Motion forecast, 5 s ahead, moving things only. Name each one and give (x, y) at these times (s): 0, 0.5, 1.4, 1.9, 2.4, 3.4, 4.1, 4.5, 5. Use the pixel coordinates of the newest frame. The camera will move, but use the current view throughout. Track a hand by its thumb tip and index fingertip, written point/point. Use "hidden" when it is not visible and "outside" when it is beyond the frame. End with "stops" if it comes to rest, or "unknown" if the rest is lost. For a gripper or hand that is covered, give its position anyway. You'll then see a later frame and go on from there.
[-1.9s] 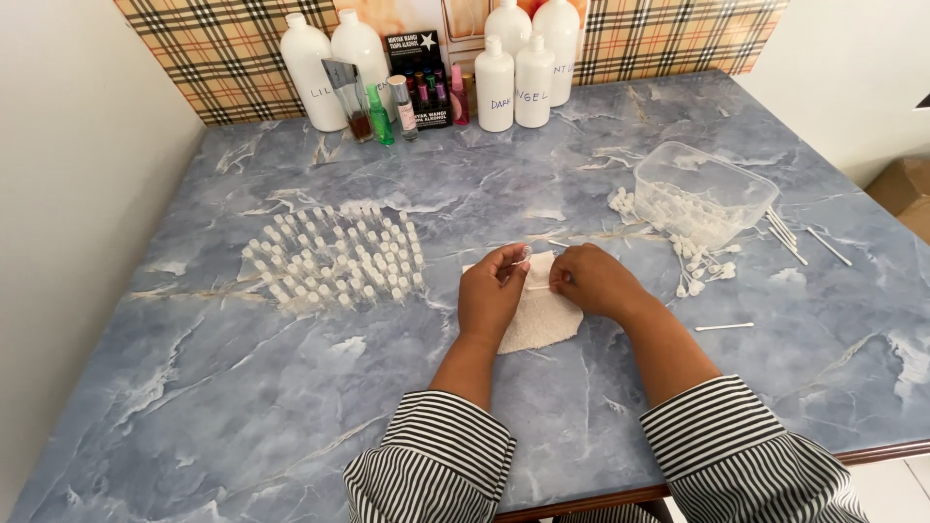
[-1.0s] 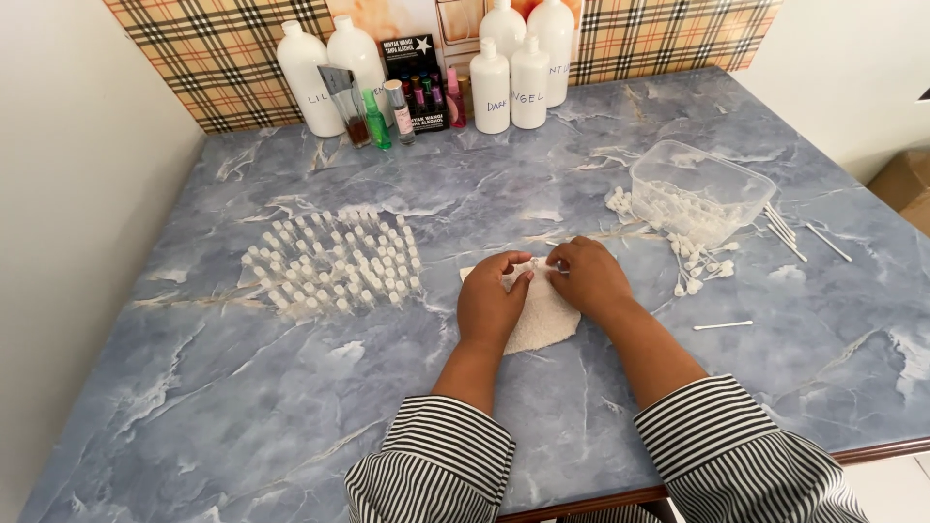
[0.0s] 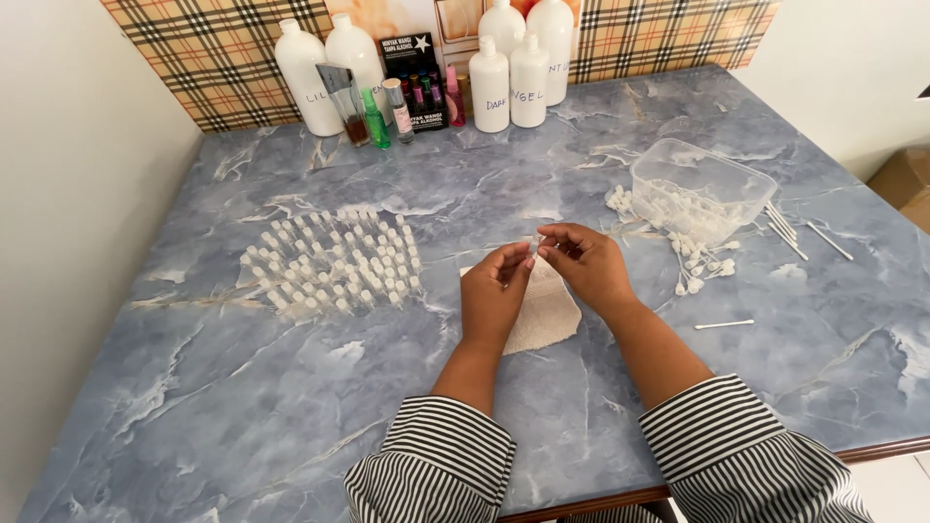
left hand: (533, 261)/(529, 243) (523, 259)/(516, 241) (524, 261)/(517, 242) (523, 262)/(517, 239) (521, 259)/(514, 238) (536, 267)/(527, 242) (530, 263)/(525, 243) (519, 260)/(508, 233) (531, 266)/(519, 239)

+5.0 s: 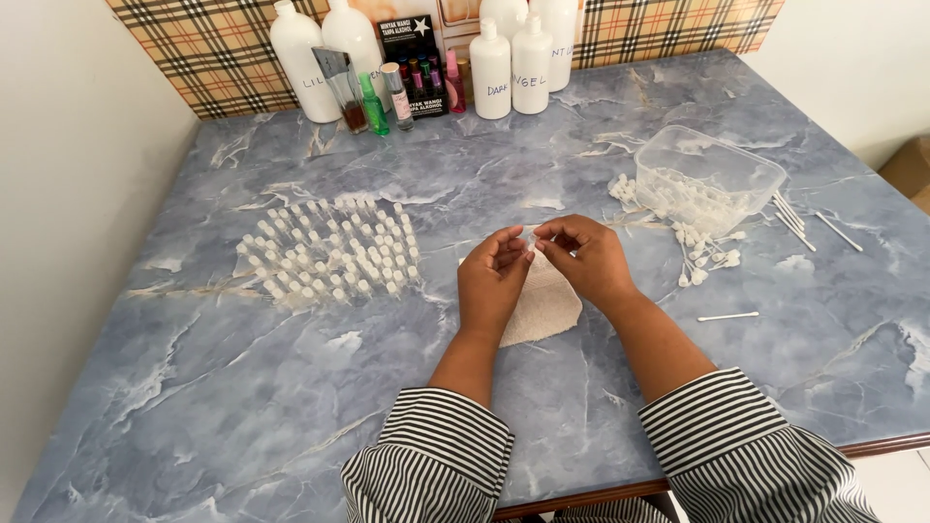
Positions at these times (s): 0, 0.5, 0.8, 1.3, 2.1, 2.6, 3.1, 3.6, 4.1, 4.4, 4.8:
left hand: (531, 256)/(519, 228) (517, 247)/(507, 227) (519, 249)/(509, 229) (522, 252)/(514, 231) (526, 250)/(519, 231) (531, 253)/(524, 234) (520, 245)/(519, 230) (529, 254)/(521, 237) (515, 247)/(522, 235) stops
right hand: (541, 243)/(540, 231) (560, 250)/(555, 238) (556, 260)/(549, 242) (532, 243)/(531, 224) (533, 240)/(534, 235) (535, 237)/(534, 232) (522, 237)/(526, 228) (532, 232)/(528, 230) (524, 248)/(532, 233) (528, 242)/(529, 233) (522, 255)/(522, 233)

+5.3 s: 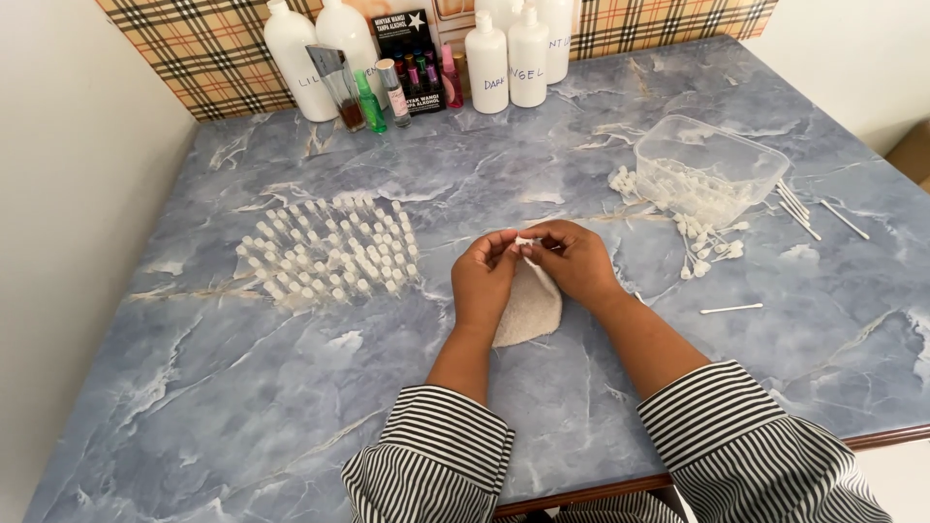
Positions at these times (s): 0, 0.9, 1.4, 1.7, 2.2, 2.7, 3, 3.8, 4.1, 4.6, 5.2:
right hand: (522, 250)/(523, 232) (525, 243)/(528, 232) (523, 243)/(524, 233) (525, 247)/(526, 237) (525, 249)/(524, 237) (530, 246)/(535, 238) (524, 249)/(526, 236) (535, 239)/(536, 235) (532, 244)/(533, 239) (571, 239)/(566, 228) (568, 253)/(581, 248)

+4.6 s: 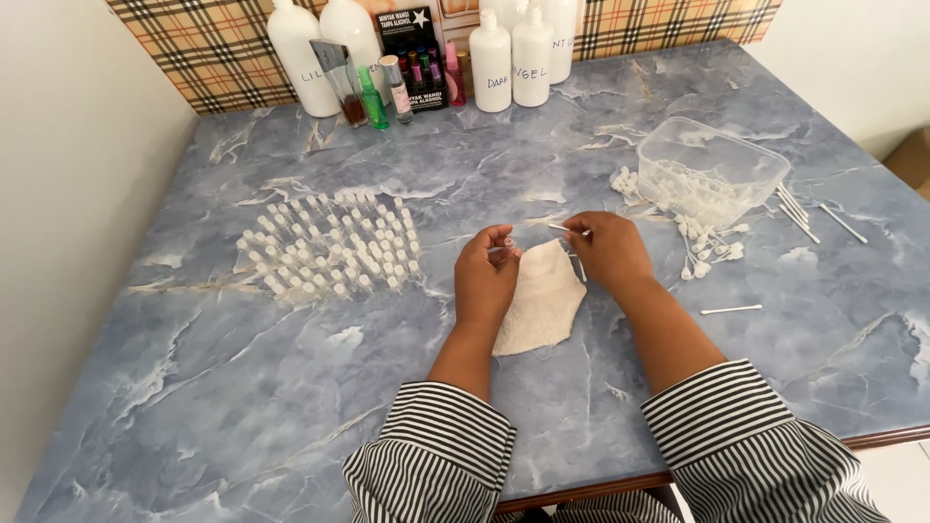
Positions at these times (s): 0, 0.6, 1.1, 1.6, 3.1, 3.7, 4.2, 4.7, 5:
white cotton swab: (498, 250) (503, 256) hidden hidden (542, 265) stops
white cotton swab: (581, 267) (571, 264) (543, 240) (532, 248) stops
right hand: (572, 238)/(568, 228) (570, 252)/(582, 248) (559, 242)/(560, 240) (545, 251)/(537, 242) (541, 243)/(543, 206) (541, 245)/(550, 197) (541, 251)/(551, 199) (542, 252)/(544, 204) (544, 247)/(551, 197)

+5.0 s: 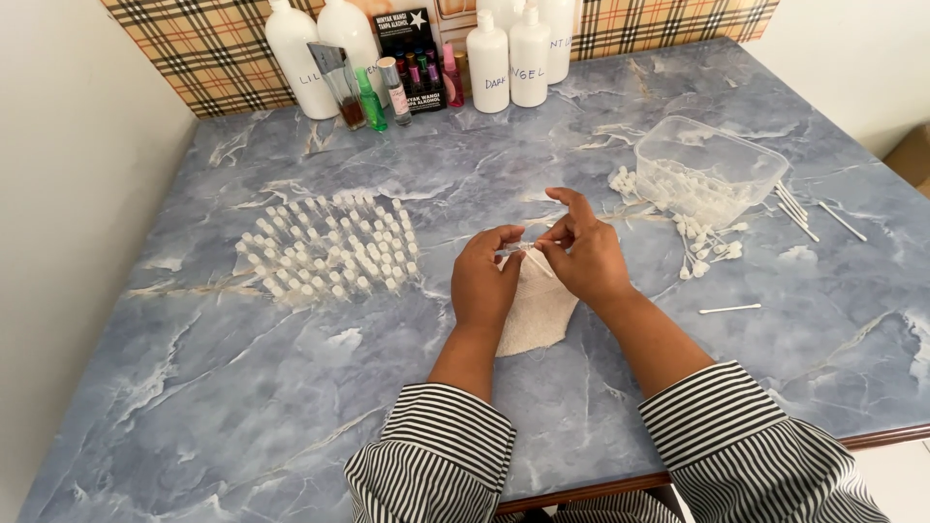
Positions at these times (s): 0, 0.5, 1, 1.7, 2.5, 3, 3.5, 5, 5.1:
white cotton swab: (530, 245) (532, 243) (529, 243) (529, 245) (535, 241) (562, 244) hidden hidden hidden
left hand: (522, 255)/(521, 231) (520, 252)/(520, 229) (517, 251)/(518, 228) (517, 252)/(517, 228) (518, 253)/(514, 229) (521, 251)/(517, 230) (521, 251)/(514, 228) (507, 257)/(502, 231) (507, 256)/(502, 231)
right hand: (541, 247)/(547, 197) (539, 246)/(547, 197) (540, 248)/(548, 198) (538, 249)/(546, 199) (547, 244)/(552, 200) (580, 244)/(572, 232) (529, 256)/(522, 230) (535, 269)/(527, 251) (535, 269)/(527, 251)

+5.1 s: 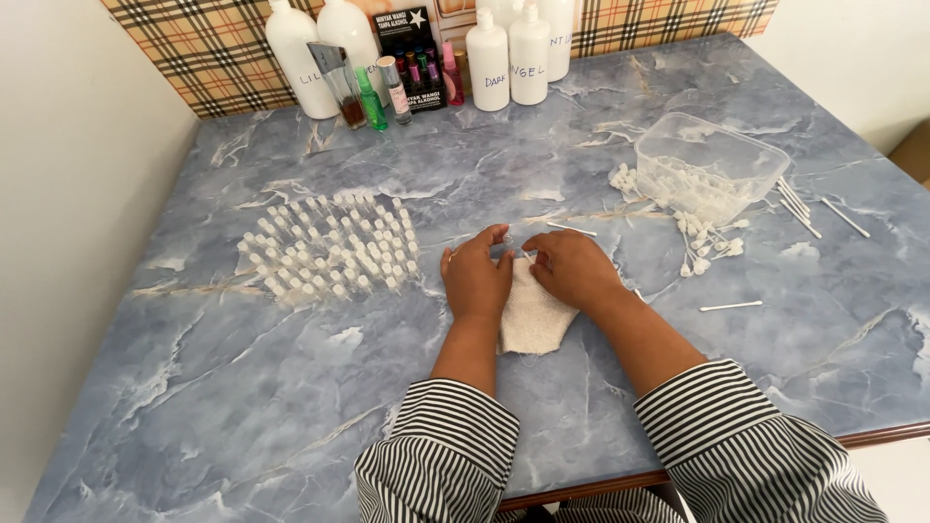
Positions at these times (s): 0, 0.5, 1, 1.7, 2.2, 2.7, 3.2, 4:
white cotton swab: (542, 264) (542, 264) (542, 264) (542, 264) (542, 264) (542, 264) (542, 264) (519, 261)
small translucent plastic cap: hidden hidden hidden hidden (684, 249) (644, 196) (540, 243) (531, 257)
left hand: (509, 255)/(504, 229) (511, 254)/(504, 227) (510, 235)/(510, 213) (672, 244)/(680, 228) (690, 264)/(678, 249) (637, 209)/(638, 188) (541, 254)/(537, 234) (530, 261)/(521, 241)
right hand: (537, 267)/(529, 249) (537, 262)/(529, 247) (536, 251)/(530, 240) (705, 227)/(699, 223) (698, 256)/(686, 251) (656, 209)/(651, 196) (551, 246)/(543, 239) (551, 268)/(540, 252)

